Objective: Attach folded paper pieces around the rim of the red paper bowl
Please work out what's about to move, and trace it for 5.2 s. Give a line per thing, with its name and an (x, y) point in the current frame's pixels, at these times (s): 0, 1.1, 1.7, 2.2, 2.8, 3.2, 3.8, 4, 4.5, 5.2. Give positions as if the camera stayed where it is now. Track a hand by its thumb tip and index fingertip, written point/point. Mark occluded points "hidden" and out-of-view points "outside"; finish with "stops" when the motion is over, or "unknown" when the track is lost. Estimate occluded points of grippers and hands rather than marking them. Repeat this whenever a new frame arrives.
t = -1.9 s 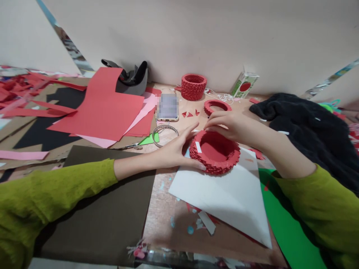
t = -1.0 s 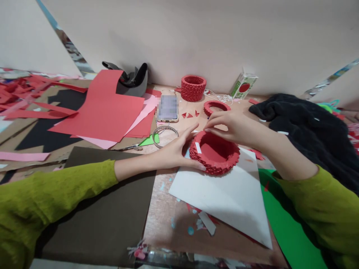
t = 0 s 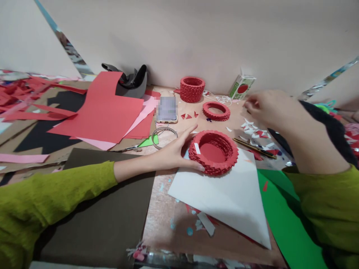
left hand: (203, 171)/(201, 124) (201, 176)/(195, 118) (203, 171)/(195, 119) stops
right hand: (244, 104)/(246, 114) (210, 135)/(203, 137) (210, 126)/(207, 131) (209, 127)/(205, 132) (210, 128)/(209, 135) (207, 125)/(207, 131) (205, 130)/(205, 130) (204, 129)/(205, 130) (208, 127)/(205, 130) (210, 129)/(206, 133)

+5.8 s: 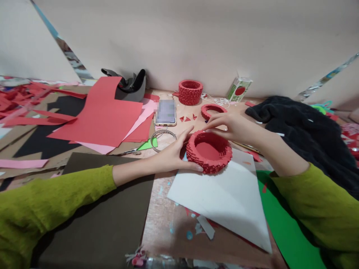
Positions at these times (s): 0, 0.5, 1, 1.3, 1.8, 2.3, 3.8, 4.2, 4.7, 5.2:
serrated red paper ring: (214, 111) (214, 111) (214, 111) (214, 111) (214, 111) (214, 111) (214, 111) (221, 109) (216, 139) (211, 143)
right hand: (208, 132)/(206, 137) (208, 132)/(209, 139) (208, 132)/(206, 137) (209, 130)/(205, 133) (207, 131)/(205, 135) (211, 126)/(212, 130) (222, 109)/(222, 108) (232, 104)/(231, 104) (224, 133)/(222, 132) (221, 135)/(219, 138)

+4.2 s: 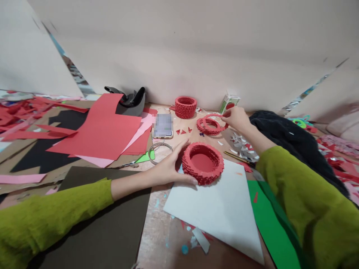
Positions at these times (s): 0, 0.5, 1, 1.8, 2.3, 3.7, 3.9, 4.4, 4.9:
serrated red paper ring: (214, 123) (209, 152) (204, 156) (205, 157) (205, 157) (210, 159) stops
left hand: (196, 185)/(189, 138) (197, 179)/(190, 134) (197, 174)/(192, 138) unknown
right hand: (224, 119)/(223, 118) (216, 146)/(214, 145) (213, 149)/(212, 150) (214, 149)/(212, 153) (213, 150)/(212, 153) (217, 151)/(210, 141) (225, 174)/(212, 167) (204, 148)/(197, 141) (199, 145)/(194, 144)

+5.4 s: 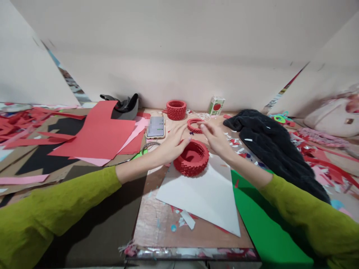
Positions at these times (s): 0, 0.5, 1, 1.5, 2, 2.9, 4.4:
thin white tape roll: (152, 151) (152, 151) (167, 138) (185, 121) (190, 121) (190, 125) (182, 120)
left hand: (193, 139)/(194, 126) (206, 161)/(211, 157) (209, 164)/(212, 155) (200, 155)/(213, 147) (185, 130)/(188, 137) (182, 121)/(200, 118) (171, 122)/(179, 120)
right hand: (200, 126)/(195, 125) (174, 132)/(169, 134) unknown

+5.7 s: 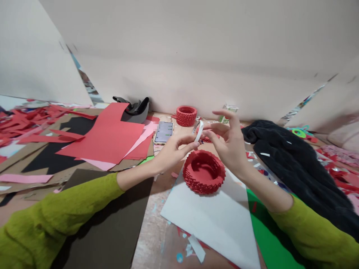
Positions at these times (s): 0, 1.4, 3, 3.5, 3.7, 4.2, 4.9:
thin white tape roll: (199, 132) (173, 120) (187, 141) (187, 141) (187, 142) (187, 141) (197, 136)
small white tape piece: hidden (217, 127) (202, 152) (200, 153) (200, 153) hidden hidden
left hand: (201, 144)/(199, 150) (179, 121)/(178, 130) (199, 149)/(196, 141) (200, 151)/(196, 139) (199, 151)/(195, 136) (201, 151)/(196, 139) (203, 148)/(208, 127)
right hand: (205, 131)/(208, 119) (224, 125)/(222, 127) (204, 150)/(204, 152) (202, 153)/(208, 156) (202, 153)/(210, 156) (198, 151)/(199, 149) (203, 132)/(197, 125)

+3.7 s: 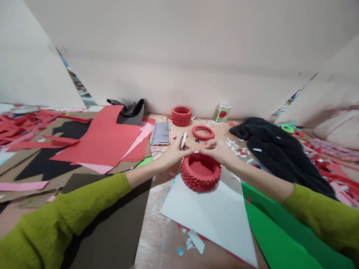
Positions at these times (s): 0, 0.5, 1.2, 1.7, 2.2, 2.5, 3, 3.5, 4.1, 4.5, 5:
thin white tape roll: (183, 141) (183, 141) (192, 135) (192, 141) (192, 139) (190, 135) (177, 119) (196, 147) (199, 150) (203, 155) (203, 157)
small white tape piece: hidden hidden hidden hidden hidden hidden (227, 154) (210, 179) (210, 179) hidden hidden
left hand: (196, 149)/(191, 136) (197, 149)/(192, 138) (199, 146)/(203, 126) (197, 142)/(203, 140) (195, 140)/(197, 149) (194, 136)/(191, 147) (185, 122)/(190, 119) (202, 181)/(216, 155) (198, 180)/(214, 155) (195, 179)/(219, 160) (194, 180)/(220, 165)
right hand: (199, 151)/(206, 154) (194, 149)/(196, 148) (198, 131)/(193, 124) (199, 133)/(197, 134) (199, 132)/(199, 135) (198, 133)/(198, 136) (230, 151)/(225, 153) (215, 175)/(211, 177) (214, 175)/(211, 178) (215, 177)/(213, 182) (214, 178)/(215, 184)

